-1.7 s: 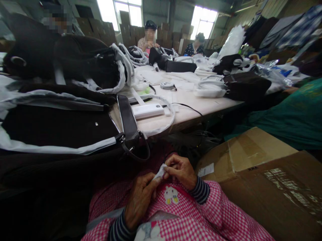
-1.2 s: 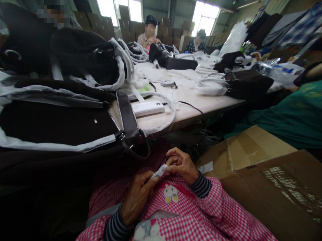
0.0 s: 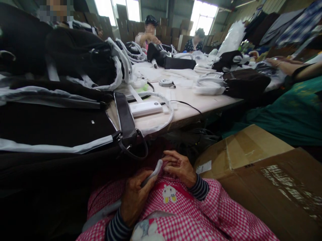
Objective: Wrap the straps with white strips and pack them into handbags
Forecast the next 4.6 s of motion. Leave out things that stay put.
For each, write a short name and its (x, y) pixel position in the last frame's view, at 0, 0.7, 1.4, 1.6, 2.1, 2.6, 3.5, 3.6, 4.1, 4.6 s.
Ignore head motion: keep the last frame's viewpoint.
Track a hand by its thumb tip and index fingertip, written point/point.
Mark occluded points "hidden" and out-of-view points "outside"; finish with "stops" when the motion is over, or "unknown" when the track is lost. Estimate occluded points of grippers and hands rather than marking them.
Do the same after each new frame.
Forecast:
left hand: (156, 177)/(160, 176) (152, 178)/(154, 177) (153, 178)/(152, 183) (152, 178)/(154, 185) (154, 173)/(156, 179) (156, 175)/(157, 182) (157, 177)/(161, 182) (156, 177)/(159, 183) (154, 177)/(159, 178) (154, 176)/(157, 179)
right hand: (164, 169)/(164, 153) (164, 166)/(166, 156) (164, 164)/(170, 158) (164, 165)/(169, 158) (162, 167)/(163, 152) (165, 165)/(161, 156) (163, 169)/(166, 160) (164, 166)/(167, 159) (163, 170)/(163, 159) (161, 171)/(162, 159)

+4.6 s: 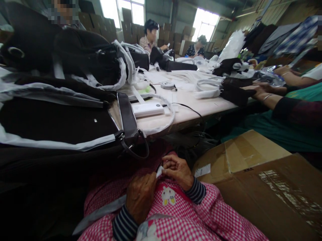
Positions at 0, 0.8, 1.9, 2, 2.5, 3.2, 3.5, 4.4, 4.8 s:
white wrapping strip: (159, 172) (160, 171) (162, 170) (163, 170) (163, 165) (162, 170) (163, 168) (161, 169) (161, 171)
left hand: (154, 177)/(156, 180) (156, 174)/(159, 188) (165, 170)/(166, 176) (165, 170)/(166, 176) (160, 169)/(163, 172) (163, 172)/(163, 179) (158, 173)/(161, 177) (159, 174)/(161, 178) (158, 175)/(160, 180)
right hand: (161, 172)/(163, 161) (163, 166)/(165, 164) (169, 166)/(170, 171) (170, 167)/(171, 171) (167, 165)/(170, 164) (167, 167)/(173, 163) (165, 168)/(167, 158) (165, 170)/(166, 157) (163, 171)/(167, 163)

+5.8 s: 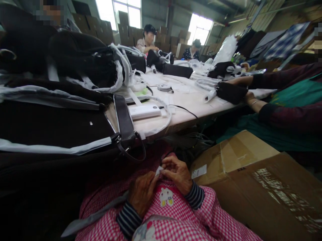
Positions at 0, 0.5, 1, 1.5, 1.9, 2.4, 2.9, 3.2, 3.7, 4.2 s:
white wrapping strip: (158, 172) (158, 176) (157, 176) (158, 177) (158, 173) (158, 176) (156, 173) (157, 175) (156, 174) (155, 179)
right hand: (161, 176)/(162, 166) (161, 177)/(164, 168) (162, 173)/(161, 168) (158, 179)/(160, 169) (161, 174)/(165, 168) (157, 177)/(161, 175) (156, 174)/(158, 176) (158, 175)/(163, 176) (161, 169)/(164, 171) (157, 177)/(156, 173)

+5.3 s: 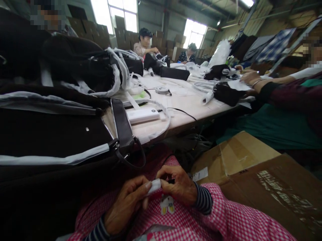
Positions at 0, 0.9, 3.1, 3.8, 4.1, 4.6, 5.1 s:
white wrapping strip: (154, 186) (161, 174) (164, 173) (162, 170) (161, 171) stops
black strap with metal clasp: (169, 179) (156, 197) hidden hidden hidden hidden hidden
left hand: (153, 180)/(149, 196) (149, 185)/(159, 177) unknown
right hand: (159, 182)/(157, 182) (164, 176)/(161, 175) (168, 173)/(170, 163) (166, 170)/(168, 166) (162, 171)/(164, 173) (166, 173)/(168, 178) (162, 174)/(166, 169)

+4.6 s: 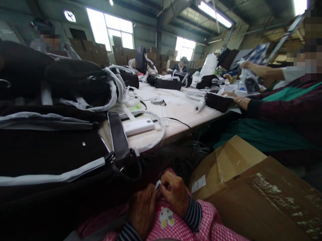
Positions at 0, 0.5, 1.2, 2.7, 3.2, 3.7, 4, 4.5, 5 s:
white wrapping strip: (157, 185) (158, 185) (159, 183) (160, 187) (156, 186) (149, 191) (150, 192) outside (152, 186)
black strap with metal clasp: hidden hidden hidden (169, 171) (170, 176) (164, 178) (162, 180) (159, 189) (169, 173)
left hand: (152, 192)/(157, 194) (154, 189)/(158, 193) (152, 190)/(155, 197) (151, 196)/(157, 191) (159, 188)/(152, 202) (152, 190)/(149, 199) (153, 191)/(148, 202) (152, 191)/(147, 201) (156, 189)/(151, 204)
right hand: (163, 184)/(165, 190) (159, 185)/(163, 180) (162, 180)/(167, 173) (162, 174)/(163, 177) (160, 178)/(161, 181) (155, 180)/(156, 183) (152, 183)/(153, 187) (151, 184)/(148, 192) (164, 163)/(164, 167)

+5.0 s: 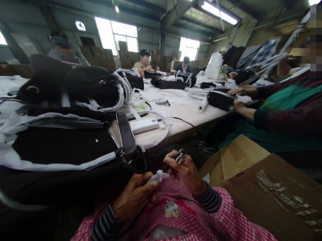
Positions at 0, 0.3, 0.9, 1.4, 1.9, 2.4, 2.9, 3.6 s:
white wrapping strip: (157, 177) (157, 162) (138, 159) (124, 140) (126, 138) (121, 129) (110, 76) (146, 100)
black strap with metal clasp: (172, 166) (166, 147) (166, 110) (145, 82) (151, 86) (152, 75) outside (178, 32)
left hand: (161, 180)/(156, 193) (161, 161)/(160, 176) (161, 110)/(164, 122) (130, 105)/(133, 113) (138, 105)/(127, 105) (145, 87)/(128, 78) unknown
right hand: (168, 157)/(168, 161) (175, 132)/(177, 139) (169, 81)/(177, 100) (147, 30)/(161, 63) (153, 53)/(168, 76) (149, 52)/(161, 74) unknown

